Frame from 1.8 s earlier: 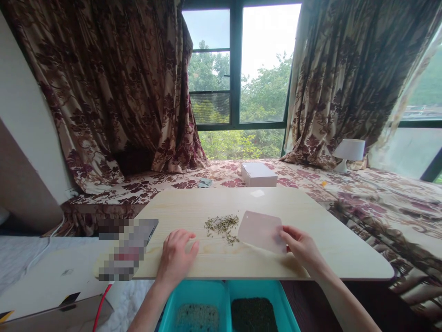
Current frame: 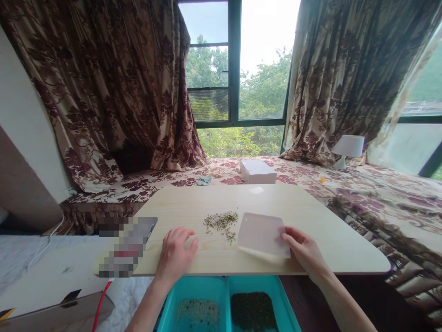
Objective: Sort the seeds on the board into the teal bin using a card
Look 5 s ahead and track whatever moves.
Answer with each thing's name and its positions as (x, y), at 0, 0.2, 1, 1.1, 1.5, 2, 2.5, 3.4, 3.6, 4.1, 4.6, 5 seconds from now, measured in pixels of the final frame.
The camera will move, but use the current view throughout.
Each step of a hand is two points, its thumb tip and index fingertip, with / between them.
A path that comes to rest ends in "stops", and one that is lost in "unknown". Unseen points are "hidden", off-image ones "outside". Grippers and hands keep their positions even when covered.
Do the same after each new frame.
translucent white plastic card: (262, 234) (260, 231) (258, 231) (258, 231) (257, 231) (257, 231) (255, 233) (250, 229) (246, 229) (241, 223) (205, 261) (223, 261)
right hand: (279, 232)/(276, 233) (276, 230)/(271, 229) (275, 229)/(270, 227) (275, 229)/(271, 227) (274, 230)/(268, 228) (276, 229)/(271, 227) (272, 230)/(267, 229) (268, 228)/(265, 228) (263, 226)/(261, 228) (260, 224)/(257, 224) (227, 237)/(222, 237) (239, 238)/(238, 239)

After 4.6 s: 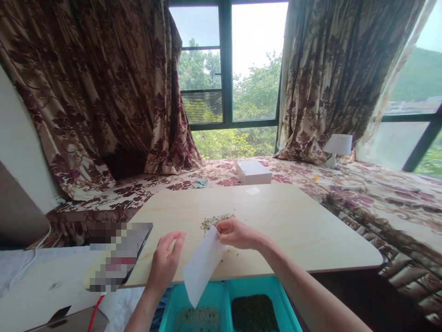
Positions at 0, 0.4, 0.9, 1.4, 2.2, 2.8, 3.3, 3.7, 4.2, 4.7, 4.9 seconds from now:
translucent white plastic card: (203, 266) (222, 265) (239, 237) (260, 248) (252, 223) (262, 225) (250, 242) (254, 249) (248, 241) (262, 228) (260, 230)
right hand: (225, 240)/(220, 240) (237, 240)/(235, 241) (258, 231)/(255, 232) (279, 242)/(275, 243) (268, 222)/(262, 221) (277, 225)/(272, 222) (266, 238)/(261, 237) (272, 242)/(266, 241) (266, 239)/(261, 237) (279, 228)/(277, 227) (276, 227)/(273, 228)

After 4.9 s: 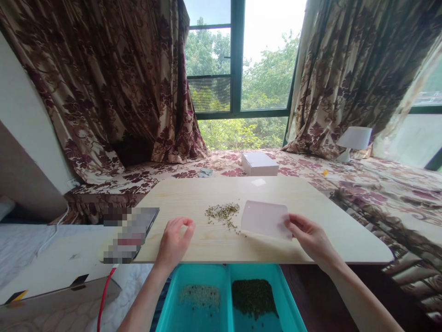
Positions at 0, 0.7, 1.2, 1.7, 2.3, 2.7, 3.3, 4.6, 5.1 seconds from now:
translucent white plastic card: (265, 219) (263, 219) (248, 215) (244, 216) (252, 240) (267, 219) (258, 221) stops
right hand: (282, 218)/(278, 219) (281, 218)/(277, 219) (268, 216)/(262, 213) (265, 214)/(257, 213) (276, 233)/(268, 232) (286, 221)/(281, 221) (274, 220)/(271, 219) (272, 217)/(270, 215) (271, 217)/(268, 216)

